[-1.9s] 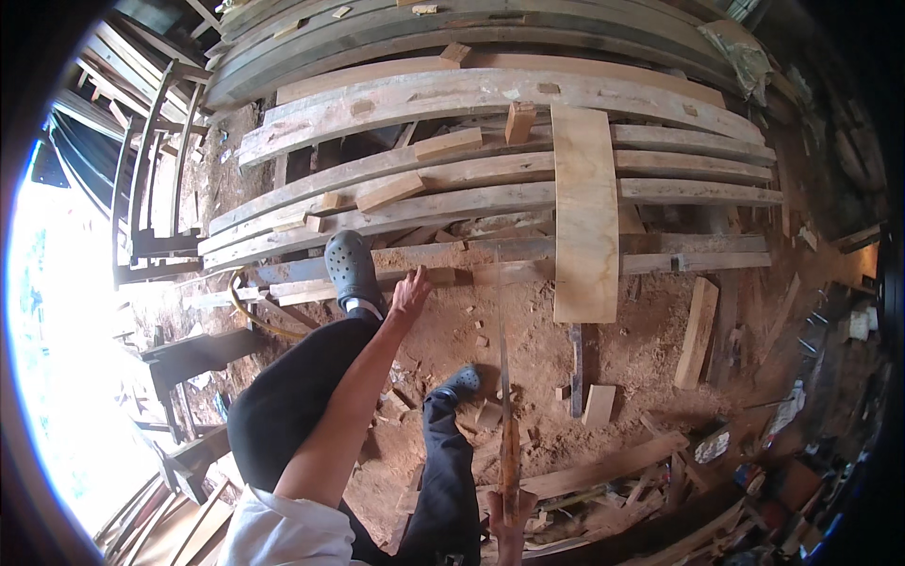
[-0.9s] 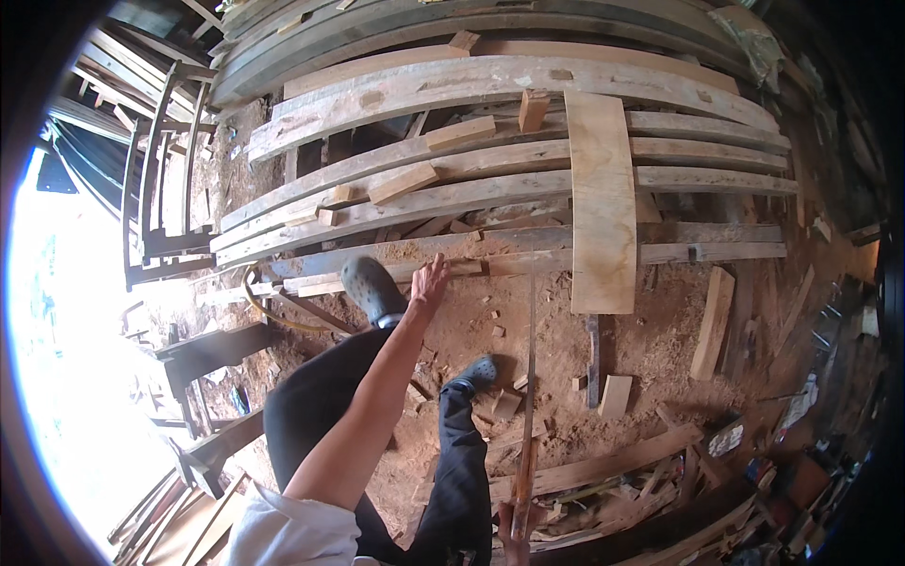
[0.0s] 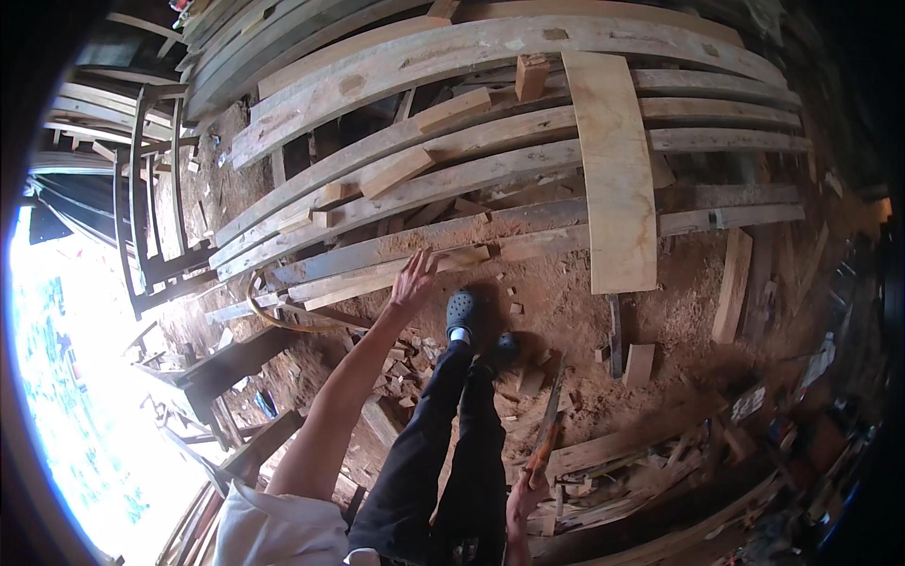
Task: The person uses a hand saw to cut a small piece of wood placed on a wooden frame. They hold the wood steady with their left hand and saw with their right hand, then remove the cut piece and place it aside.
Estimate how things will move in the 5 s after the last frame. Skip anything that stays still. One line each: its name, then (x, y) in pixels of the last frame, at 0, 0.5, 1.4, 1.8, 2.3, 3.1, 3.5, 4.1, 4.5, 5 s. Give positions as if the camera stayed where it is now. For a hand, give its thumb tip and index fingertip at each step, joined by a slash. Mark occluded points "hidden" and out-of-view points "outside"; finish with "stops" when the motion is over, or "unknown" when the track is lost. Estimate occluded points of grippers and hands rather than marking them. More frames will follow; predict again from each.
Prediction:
hand saw with orange handle: (549, 422) (565, 398) (586, 336) (586, 328) stops
thin brown wood stick: (392, 311) (396, 305) (349, 367) (304, 383) stops
left hand: (432, 278)/(439, 254) (398, 332)/(399, 322) (384, 359)/(385, 360) (376, 263)/(371, 257) (381, 207)/(369, 183) (380, 231)/(376, 205) (388, 251)/(385, 224) (403, 295)/(399, 270) (399, 208)/(388, 175) (398, 198)/(394, 168)
right hand: (526, 468)/(526, 474) (517, 452)/(531, 443) (543, 352)/(552, 346) (539, 334)/(556, 325) (531, 379)/(538, 354) (483, 380)/(489, 355) (478, 376)/(481, 351) (473, 366)/(475, 342) (488, 359)/(489, 336) (489, 339)/(490, 316)

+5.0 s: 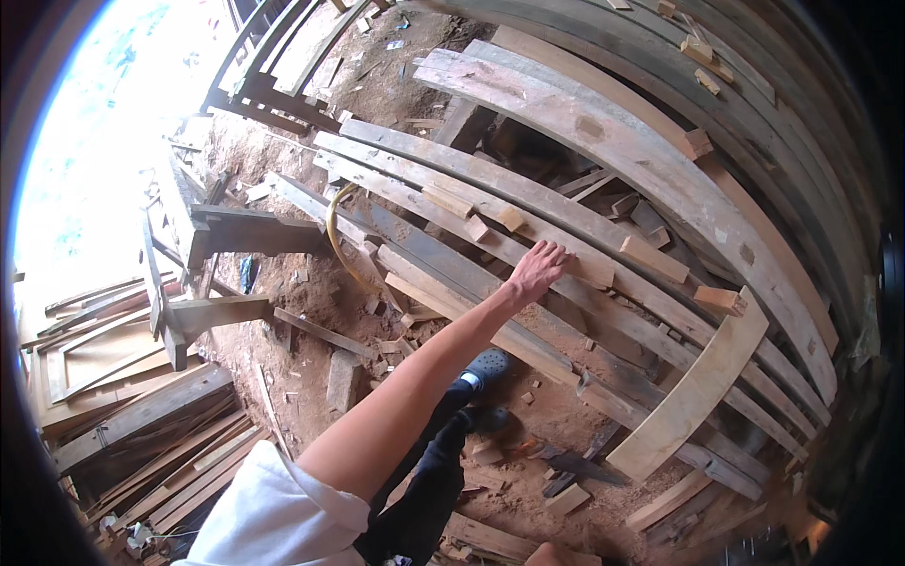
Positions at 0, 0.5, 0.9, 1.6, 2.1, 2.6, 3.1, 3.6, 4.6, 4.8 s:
wide plywood board: (699, 393) (699, 393) (699, 393) (700, 389) (695, 390) (671, 416) (586, 432) (482, 356) (474, 329) (481, 319)
long pale wood strip: (495, 337) (495, 337) (495, 337) (495, 337) (495, 337) (486, 329) (425, 374) (441, 397) (458, 400) (455, 402)
thick reddish wood block: (720, 300) (720, 300) (720, 300) (720, 300) (720, 300) (718, 300) (693, 360) stops
left hand: (552, 275)/(574, 251) (551, 274)/(576, 253) (546, 276)/(571, 254) (542, 282)/(570, 252) (531, 325)/(559, 302) (483, 343)/(501, 331) (409, 379)/(425, 370) (413, 398)/(424, 384) (441, 405)/(455, 394) (441, 409)/(456, 398)
right hand: (582, 505)/(596, 493) (607, 490)/(624, 476) (671, 451)/(694, 439) (662, 437)/(679, 456) (661, 445)/(655, 457) (637, 499)/(638, 496) (601, 521)/(596, 523) (572, 376)/(577, 384) (550, 327)/(555, 331) (555, 325)/(559, 329)

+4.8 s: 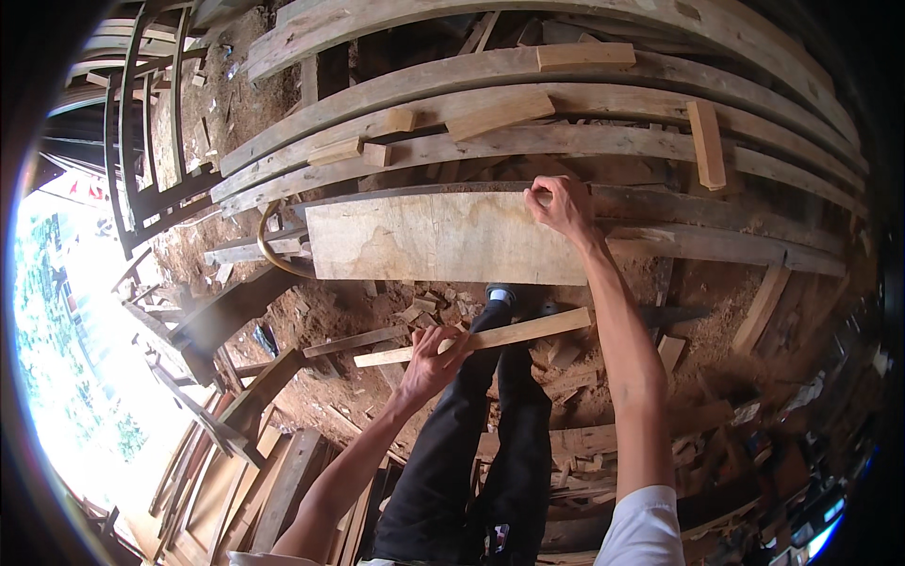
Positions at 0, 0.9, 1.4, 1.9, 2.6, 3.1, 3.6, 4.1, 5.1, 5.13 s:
long pale wood strip: (475, 340) (468, 255) (488, 247) (484, 246) (485, 250) (492, 251) (494, 252) (470, 256) stops
short flat wood block: (499, 113) (499, 113) (499, 113) (499, 113) (508, 157) (527, 232) (525, 235) (553, 249) (568, 245) (568, 246)
left hand: (467, 354)/(471, 335) (476, 266)/(483, 250) (484, 256)/(495, 208) (479, 245)/(481, 194) (484, 182)/(488, 154) (501, 244)/(510, 223) (502, 249)/(510, 232) (515, 259)/(523, 239) (537, 258)/(549, 235) (538, 258)/(550, 235)
right hand: (530, 192)/(539, 194) (624, 177)/(617, 157) (581, 258)/(580, 252) (581, 250)/(577, 248) (598, 254)/(592, 251) (596, 261)/(588, 259) (597, 256)/(592, 253) (599, 250)/(595, 247) stops

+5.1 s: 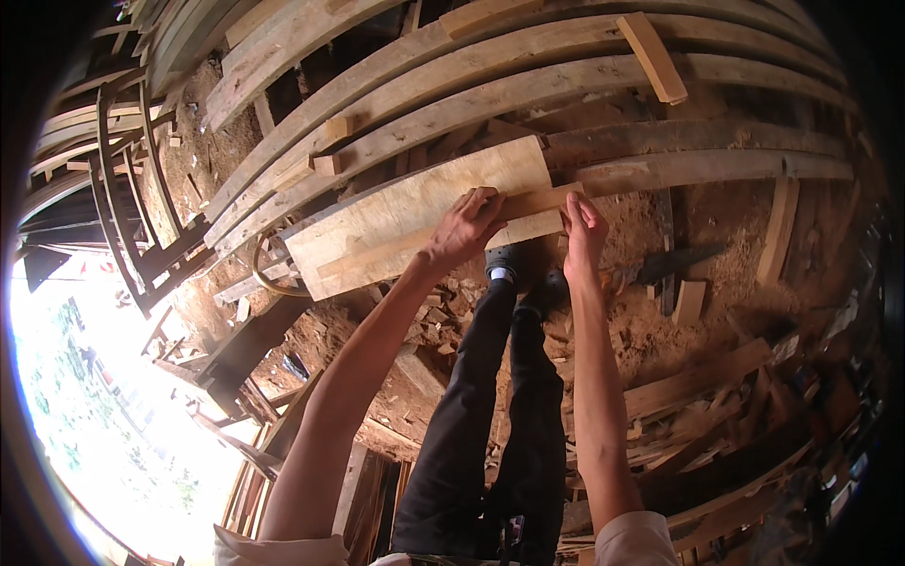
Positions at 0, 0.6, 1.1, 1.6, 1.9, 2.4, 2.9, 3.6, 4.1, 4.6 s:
hand saw with orange handle: (659, 266) (659, 266) (659, 266) (659, 266) (659, 266) (659, 266) (659, 266) (659, 266) (657, 264) (680, 296)
long pale wood strip: (428, 238) (433, 240) (435, 238) (450, 238) (447, 235) (420, 246) stops
left hand: (503, 224)/(508, 197) (503, 221)/(510, 190) (500, 220)/(510, 189) (451, 220)/(438, 200) (452, 220)/(418, 179) (404, 226)/(377, 202) (418, 191)/(417, 174) (528, 197)/(512, 188) (526, 199)/(516, 190) (533, 199)/(522, 188)
right hand: (572, 196)/(566, 199) (571, 193)/(567, 192) (565, 194)/(562, 193) (557, 190)/(553, 190) (552, 185)/(552, 192) (551, 177)/(550, 182) (555, 194)/(552, 194) (602, 285)/(623, 279) (597, 279)/(611, 280) (655, 315)/(655, 308)

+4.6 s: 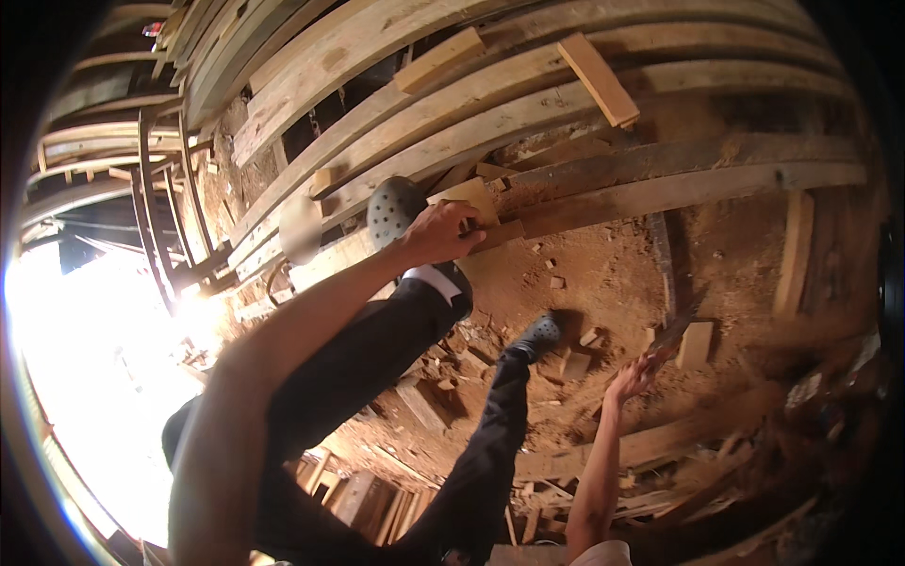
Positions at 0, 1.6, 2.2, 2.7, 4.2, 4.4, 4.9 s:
hand saw with orange handle: (667, 337) (545, 365) (535, 368) (534, 369) (545, 361) (540, 365) (552, 374)
short flat wood block: (495, 235) (509, 209) (516, 221) (510, 226) hidden hidden hidden
left hand: (483, 239)/(476, 229) (511, 223)/(507, 218) (517, 218)/(487, 206) (515, 223)/(488, 213) (513, 226)/(501, 219) (510, 228)/(498, 220) (511, 228)/(505, 217)
right hand: (642, 358)/(645, 350) (538, 491)/(546, 491) (534, 486)/(544, 488) (532, 486)/(543, 493) (544, 498)/(546, 491) (537, 497)/(551, 495) (545, 512)/(572, 497)

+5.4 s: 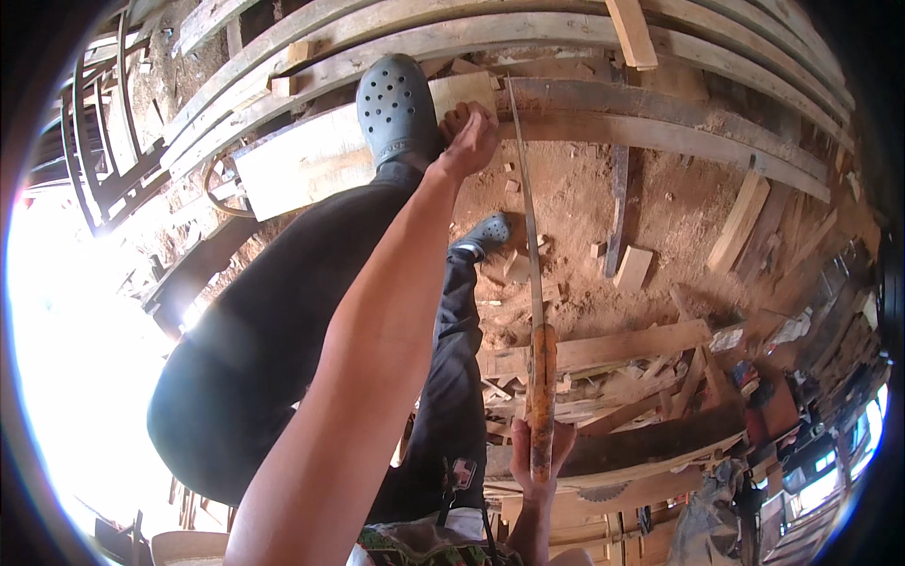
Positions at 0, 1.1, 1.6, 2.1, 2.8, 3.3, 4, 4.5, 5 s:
hand saw with orange handle: (536, 290) (539, 241) (541, 238) (543, 238) (540, 238) (542, 238) (540, 239) (540, 274) (542, 267)
right hand: (513, 429)/(527, 432) (524, 359)/(531, 371) (526, 355)/(537, 353) (526, 357)/(536, 355) (519, 354)/(532, 353) (527, 353)/(538, 352) (521, 361)/(533, 357) (522, 395)/(530, 405) (517, 409)/(535, 397)

